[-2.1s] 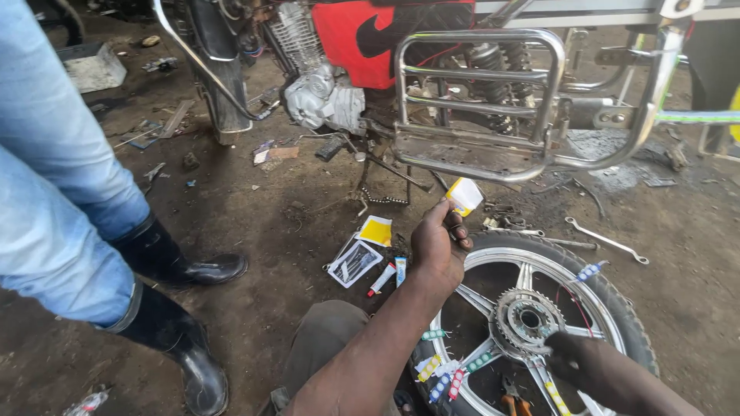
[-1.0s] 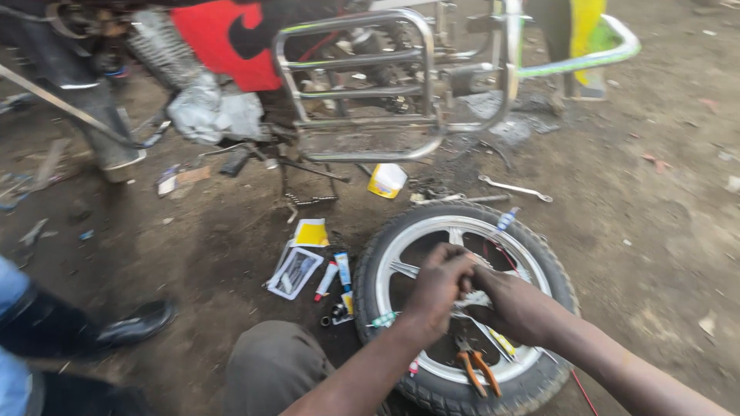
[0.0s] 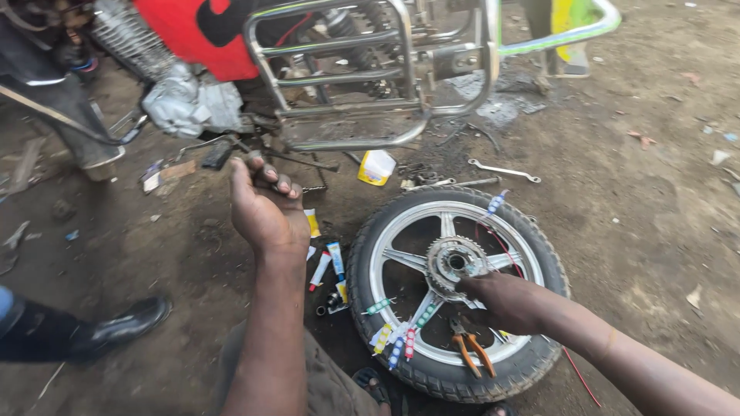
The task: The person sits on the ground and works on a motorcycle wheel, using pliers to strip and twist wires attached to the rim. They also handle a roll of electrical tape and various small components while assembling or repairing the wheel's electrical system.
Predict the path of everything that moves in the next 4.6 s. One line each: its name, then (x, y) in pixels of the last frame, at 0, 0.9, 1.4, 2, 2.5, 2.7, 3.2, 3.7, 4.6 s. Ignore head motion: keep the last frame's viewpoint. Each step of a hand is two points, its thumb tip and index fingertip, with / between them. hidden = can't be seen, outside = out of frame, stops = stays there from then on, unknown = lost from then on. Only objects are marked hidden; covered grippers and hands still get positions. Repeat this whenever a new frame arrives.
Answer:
roll of black electrical tape: hidden hidden (248, 174) (455, 215) (481, 273) (483, 285) (471, 299) (457, 296) (460, 295)
left hand: (235, 161)/(258, 162) outside (227, 155)/(259, 140) (442, 198)/(462, 191) (489, 289)/(486, 257) (485, 301)/(482, 263) (480, 310)/(479, 283) (461, 305)/(458, 284) (465, 305)/(466, 279)
right hand: (468, 314)/(464, 297) (476, 315)/(473, 302) (471, 309)/(470, 293) (461, 219)/(469, 224) (496, 282)/(490, 280) (480, 289)/(480, 284) (480, 302)/(474, 300) (461, 306)/(459, 301) (473, 303)/(471, 292)

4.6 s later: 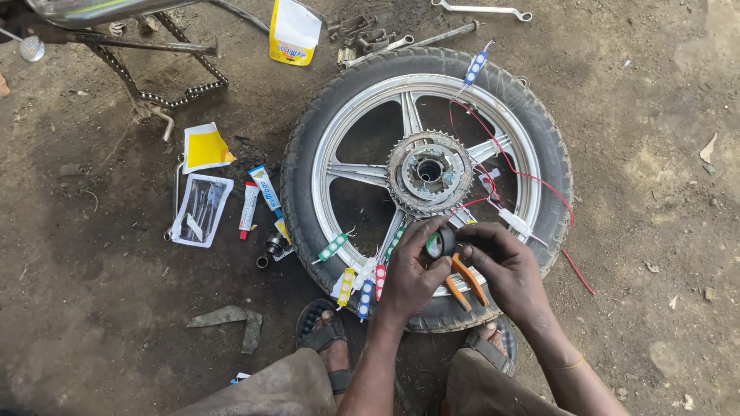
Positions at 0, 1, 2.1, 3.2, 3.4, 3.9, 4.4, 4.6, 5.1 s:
roll of black electrical tape: (441, 243) (438, 255) (441, 254) (452, 271) (445, 277) (444, 282) (456, 262) (465, 249) (446, 249)
left hand: (449, 260)/(447, 217) (447, 272)/(454, 226) (451, 269)/(454, 221) (464, 286)/(468, 246) (459, 291)/(464, 259) (440, 284)/(454, 266) (477, 281)/(454, 249) (433, 249)/(429, 235) (414, 228)/(416, 221)
right hand: (460, 252)/(456, 235) (458, 251)/(450, 251) (461, 255)/(457, 248) (470, 275)/(471, 277) (465, 281)/(467, 284) (458, 274)/(459, 276) (459, 255)/(460, 258) (472, 245)/(470, 245) (452, 222)/(444, 228)

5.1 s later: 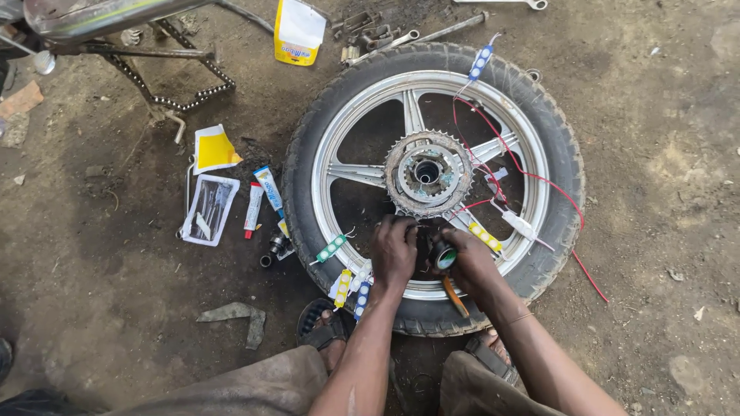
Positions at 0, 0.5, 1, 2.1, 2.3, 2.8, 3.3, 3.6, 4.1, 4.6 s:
roll of black electrical tape: (444, 255) (432, 250) (433, 255) (451, 257) (452, 256) (447, 250) (467, 248) (451, 246) (448, 252) (436, 253)
left hand: (412, 233)/(414, 226) (412, 234)/(413, 234) (421, 232)/(420, 230) (420, 230)/(421, 229) (418, 229)/(419, 231) (419, 234)/(419, 238) (408, 242)/(413, 236) (461, 253)/(446, 225) (453, 270)/(445, 242) (432, 252)/(437, 243)
right hand: (450, 228)/(443, 234) (430, 230)/(426, 226) (428, 245)/(423, 236) (469, 227)/(457, 240) (469, 228)/(458, 240) (460, 237)/(452, 236) (469, 250)/(467, 245) (465, 255)/(461, 256) (458, 256)/(460, 260) (469, 260)/(469, 264)

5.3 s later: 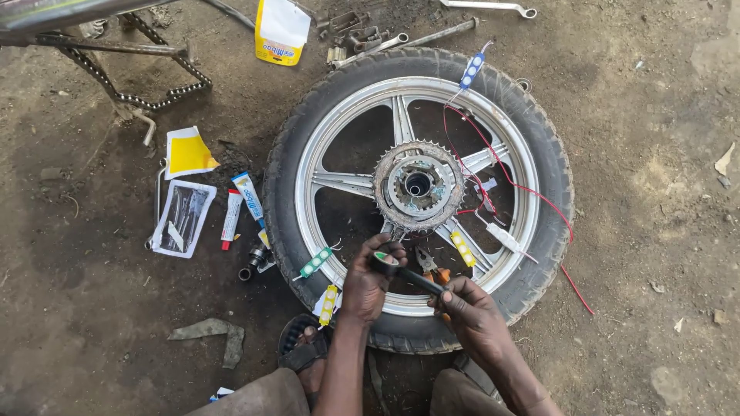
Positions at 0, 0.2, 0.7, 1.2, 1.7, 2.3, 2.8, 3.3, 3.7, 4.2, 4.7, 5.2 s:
roll of black electrical tape: (385, 262) (380, 259) (406, 260) (421, 271) (415, 255) (415, 210) stops
short strip of black tape: hidden hidden hidden hidden hidden (423, 300) (431, 288) (433, 287) (434, 286) (442, 270) (444, 267) (421, 281)
left hand: (394, 260)/(386, 238) (387, 248)/(395, 253) (397, 261)/(405, 260) (427, 263)/(432, 282) (397, 256)/(403, 252) (410, 190)/(401, 181) (389, 184)/(392, 185) (393, 177)/(391, 180) (391, 173)/(390, 181) (396, 258)/(399, 252) (439, 272)/(436, 270) (414, 288)/(412, 282)
right hand: (442, 297)/(446, 299) (430, 313)/(433, 311) (409, 279)/(415, 263) (422, 285)/(425, 290) (414, 302)/(409, 305) (423, 297)/(421, 303) (427, 279)/(424, 287) (432, 278)/(429, 285) (434, 274)/(429, 279) (446, 255)/(442, 261) (464, 246)/(452, 245) (421, 284)/(422, 282)

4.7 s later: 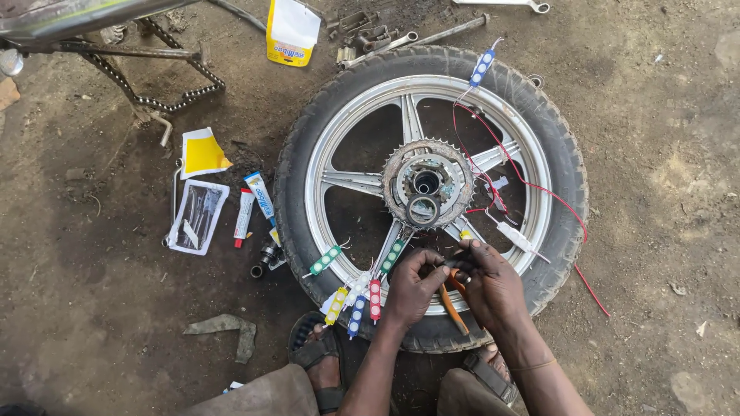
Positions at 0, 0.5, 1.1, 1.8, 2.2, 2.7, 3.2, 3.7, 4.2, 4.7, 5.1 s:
short strip of black tape: (453, 265) (430, 279) (414, 242) (417, 241) (417, 241) (417, 249) (416, 248) (417, 244) (419, 244) hidden hidden
left hand: (448, 270)/(446, 268) (423, 286)/(422, 280) (407, 238)/(410, 233) (411, 237)/(416, 231) (409, 237)/(415, 236) (405, 249)/(413, 244) (407, 247)/(412, 243) (404, 236)/(415, 242) (415, 246)/(421, 243) (412, 239)/(416, 239) (413, 236)/(417, 239)
right hand: (474, 244)/(462, 243) (430, 282)/(432, 280) (416, 242)/(418, 239) (418, 243)/(419, 238) (416, 245)/(418, 246) (428, 239)/(424, 245) (420, 247)/(421, 251) stops

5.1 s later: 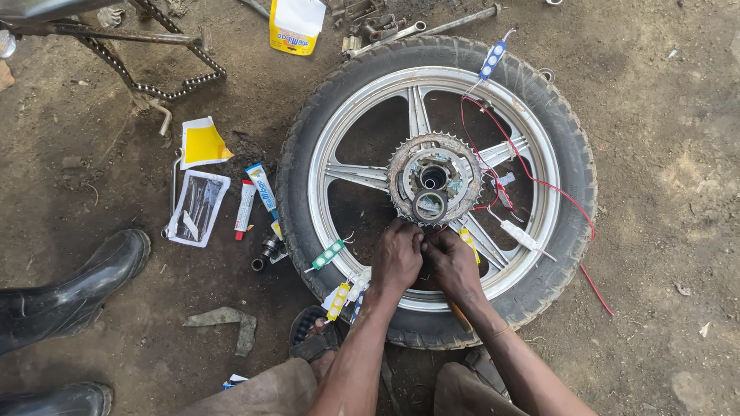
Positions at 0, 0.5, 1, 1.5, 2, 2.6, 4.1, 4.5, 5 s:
left hand: (418, 233)/(422, 236) (417, 235)/(424, 237) (418, 248)/(428, 244) (410, 244)/(422, 239) (417, 238)/(423, 233) (421, 245)/(428, 237) (418, 237)/(420, 237) (420, 234)/(421, 237) (410, 242)/(418, 238)

